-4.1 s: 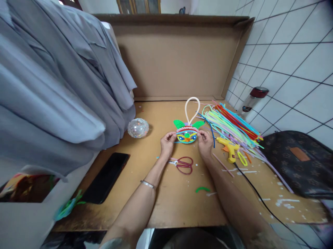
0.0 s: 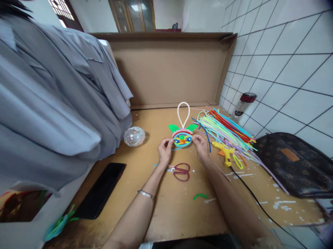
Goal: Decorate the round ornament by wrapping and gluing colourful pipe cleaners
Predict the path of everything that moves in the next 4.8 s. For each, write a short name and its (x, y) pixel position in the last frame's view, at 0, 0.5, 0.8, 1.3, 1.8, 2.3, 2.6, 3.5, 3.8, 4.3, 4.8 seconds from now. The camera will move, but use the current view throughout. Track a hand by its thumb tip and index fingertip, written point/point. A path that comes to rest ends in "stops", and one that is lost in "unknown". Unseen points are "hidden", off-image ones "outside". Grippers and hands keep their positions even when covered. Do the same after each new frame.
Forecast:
short light blue pipe cleaner: hidden hidden hidden (183, 145) (184, 145) (182, 144) (182, 145) (183, 146) (184, 146) (184, 146) (170, 149)
left hand: (173, 139)/(173, 142) (173, 139)/(173, 141) (173, 139)/(173, 142) (172, 144)/(172, 141) (181, 146)/(182, 149) (181, 146)/(182, 148) (181, 147)/(182, 149) (185, 147)/(185, 151) (185, 148)/(185, 152) (186, 148)/(186, 152) (167, 138)/(168, 141)
right hand: (192, 136)/(192, 139) (193, 136)/(193, 137) (195, 136)/(197, 138) (190, 143)/(194, 140) (187, 141)/(189, 143) (185, 143)/(187, 144) (183, 144)/(182, 144) (183, 144)/(184, 147) (183, 144)/(184, 145) (184, 144)/(185, 146) (177, 148)/(177, 155)

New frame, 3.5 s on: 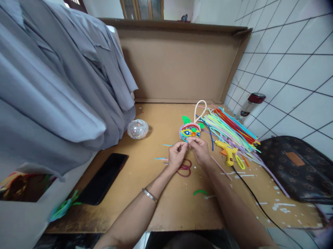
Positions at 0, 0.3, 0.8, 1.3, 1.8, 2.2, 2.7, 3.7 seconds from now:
short light blue pipe cleaner: (187, 142) (188, 143) (188, 143) (173, 144) (172, 141) (173, 142) (173, 143) (175, 141)
left hand: (189, 143)/(189, 148) (189, 144)/(188, 148) (190, 145)/(189, 148) (171, 133)/(171, 136) (168, 133)/(168, 136) stops
right hand: (187, 140)/(188, 143) (187, 140)/(188, 141) (188, 140)/(188, 143) (180, 144)/(179, 151) (176, 153)/(180, 157) (179, 153)/(181, 157) (180, 152)/(181, 155) (182, 151)/(183, 155)

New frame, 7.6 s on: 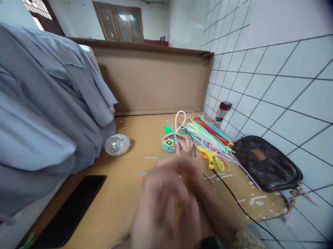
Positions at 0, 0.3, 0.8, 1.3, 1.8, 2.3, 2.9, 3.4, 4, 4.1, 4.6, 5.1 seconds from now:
short light blue pipe cleaner: (172, 130) (171, 133) (165, 146) (168, 146) (167, 147) (163, 157) (171, 150) (172, 150) (170, 151) stops
left hand: (181, 186)/(179, 186) (161, 134)/(162, 132) (158, 138)/(159, 138) (159, 141)/(158, 144) (158, 145)/(157, 148) (154, 147)/(152, 151) (173, 151)/(169, 151) (175, 153)/(173, 154) (174, 152)/(171, 158) (172, 151)/(171, 157) stops
right hand: (177, 142)/(173, 143) (176, 147)/(174, 149) (172, 157)/(170, 159) (178, 146)/(179, 147) (179, 146)/(179, 147) (170, 156)/(171, 161) (174, 150)/(171, 155) (174, 152)/(174, 154) (184, 146)/(182, 149) (190, 144)/(190, 147) (191, 152)/(193, 154) (188, 147)/(188, 150)

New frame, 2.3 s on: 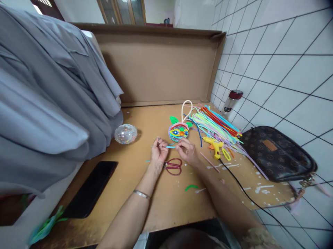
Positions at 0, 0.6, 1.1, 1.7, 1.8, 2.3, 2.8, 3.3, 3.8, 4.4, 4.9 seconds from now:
short light blue pipe cleaner: (170, 147) (177, 140) (179, 140) (176, 140) stops
yellow hot glue gun: (215, 145) (215, 145) (215, 145) (215, 145) (215, 145) (215, 145) (215, 145) (215, 145) (214, 144) (229, 129) (199, 139)
long dark blue pipe cleaner: (199, 130) (199, 130) (199, 130) (199, 130) (199, 130) (196, 130) (193, 128) (190, 130) stops
left hand: (160, 137)/(158, 141) (179, 141)/(176, 141) (182, 143)/(179, 144) (180, 142)/(177, 148) (179, 141)/(177, 147) (178, 141)/(177, 145) (177, 140)/(175, 145) (175, 139)/(174, 145) (177, 141)/(176, 146) (179, 142)/(178, 144) (176, 140)/(176, 144)
right hand: (176, 146)/(177, 151) (180, 140)/(177, 144) (180, 141)/(180, 144) (190, 136)/(188, 139) (196, 135)/(196, 138) (197, 143)/(198, 144) (194, 137)/(194, 141) (220, 145)/(219, 142) (211, 147)/(220, 147) (221, 130)/(221, 134) (196, 142)/(200, 141)

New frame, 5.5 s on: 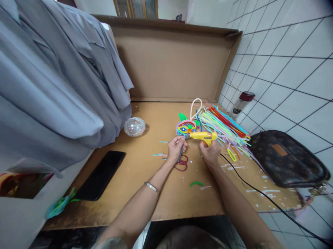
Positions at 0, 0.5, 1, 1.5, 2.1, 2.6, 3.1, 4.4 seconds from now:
short light blue pipe cleaner: (184, 137) (184, 137) (184, 137) (184, 137) (184, 137) (184, 137) (181, 136) (173, 129)
yellow hot glue gun: (205, 137) (205, 137) (205, 137) (205, 137) (206, 137) (204, 137) (225, 138) (223, 148)
left hand: (186, 137)/(184, 141) (187, 137)/(185, 141) (186, 137)/(184, 141) (186, 137)/(184, 141) (186, 137)/(184, 140) (186, 137)/(184, 141) (183, 136)/(182, 139) (174, 126)/(173, 132)
right hand: (203, 141)/(205, 142) (202, 142)/(205, 143) (203, 142)/(205, 143) (203, 142)/(205, 143) (204, 142)/(206, 142) (203, 142)/(205, 143) (217, 141)/(223, 143) (190, 126)/(192, 126)

